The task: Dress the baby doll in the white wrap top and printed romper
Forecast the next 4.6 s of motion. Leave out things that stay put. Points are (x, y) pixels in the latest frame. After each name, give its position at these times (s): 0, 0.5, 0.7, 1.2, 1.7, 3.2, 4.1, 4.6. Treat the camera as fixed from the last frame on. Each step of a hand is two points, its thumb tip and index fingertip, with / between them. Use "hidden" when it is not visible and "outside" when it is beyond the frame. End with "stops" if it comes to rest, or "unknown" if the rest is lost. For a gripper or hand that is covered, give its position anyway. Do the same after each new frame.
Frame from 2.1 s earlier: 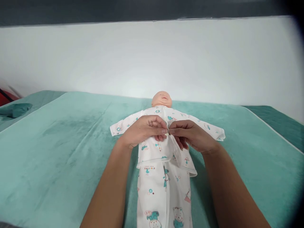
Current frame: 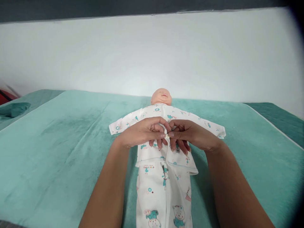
left hand: (168, 135)/(171, 132) (165, 139)/(171, 133) (164, 138)/(170, 132) (163, 139)/(170, 133) (169, 124)/(168, 126) (163, 112)/(168, 108) (162, 112)/(166, 105) (162, 112)/(166, 106)
right hand: (168, 134)/(169, 137) (167, 134)/(169, 136) (167, 133)/(169, 137) (168, 136)/(169, 138) (169, 135)/(171, 138) (180, 110)/(176, 108) (168, 114)/(163, 108) (167, 114)/(163, 107)

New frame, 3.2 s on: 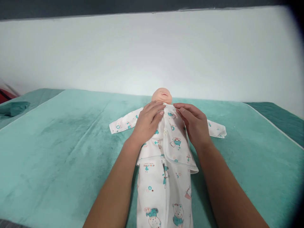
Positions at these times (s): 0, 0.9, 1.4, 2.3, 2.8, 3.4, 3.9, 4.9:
left hand: (163, 111)/(168, 107) (163, 111)/(166, 105) (162, 111)/(167, 105) (163, 111)/(167, 105) (161, 110)/(164, 105) (159, 110)/(162, 105) (144, 114)/(146, 109) (107, 126)/(110, 116)
right hand: (181, 109)/(177, 107) (168, 114)/(163, 107) (168, 113)/(163, 106) (168, 112)/(163, 106) (168, 112)/(164, 106) (172, 112)/(169, 107) (179, 113)/(175, 109) (223, 129)/(223, 124)

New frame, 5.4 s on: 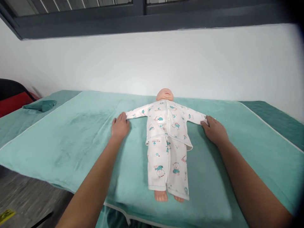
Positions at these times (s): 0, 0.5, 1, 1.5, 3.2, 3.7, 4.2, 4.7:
white printed baby pants: (168, 165) (168, 165) (170, 162) (169, 164) (168, 163) (168, 159) stops
left hand: (126, 121)/(126, 113) (145, 170)/(146, 156) (163, 195)/(164, 184) (159, 196)/(162, 203) (154, 123)/(153, 118) (156, 119)/(151, 113) (150, 139)/(149, 127) (143, 139)/(146, 139)
right hand: (202, 121)/(205, 116) (197, 179)/(197, 169) (182, 193)/(191, 194) (183, 203)/(187, 196) (184, 119)/(182, 123) (183, 117)/(179, 114) (186, 141)/(191, 128) (189, 146)/(190, 145)

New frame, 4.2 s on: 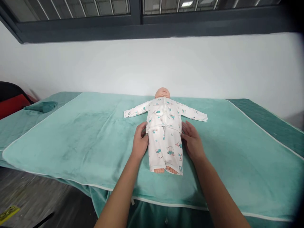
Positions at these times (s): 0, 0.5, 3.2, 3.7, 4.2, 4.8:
cream printed romper: hidden hidden (130, 188) (162, 165) (193, 153) (219, 143)
left hand: (149, 133)/(148, 122) (143, 133)/(145, 132) (114, 216)/(103, 203) (144, 206)/(145, 182) (135, 196)/(135, 184) (142, 150)/(147, 145)
right hand: (180, 132)/(184, 121) (183, 137)/(183, 136) outside/(145, 180) (152, 182)/(169, 148) unknown

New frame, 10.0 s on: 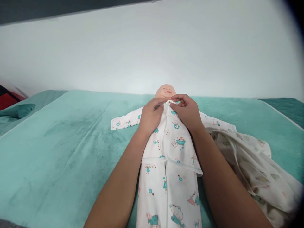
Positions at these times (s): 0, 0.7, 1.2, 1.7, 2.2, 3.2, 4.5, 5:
left hand: (162, 106)/(171, 100) (162, 106)/(170, 100) (162, 107)/(170, 100) (162, 105)/(167, 99) (168, 115)/(170, 112) (169, 115)/(173, 113) (167, 131)/(170, 132) (167, 131)/(167, 133)
right hand: (172, 105)/(172, 100) (173, 105)/(171, 101) (173, 106)/(171, 102) (176, 104)/(174, 100) (173, 113)/(172, 111) (170, 115)/(170, 112) (171, 129)/(172, 131) (169, 128)/(173, 129)

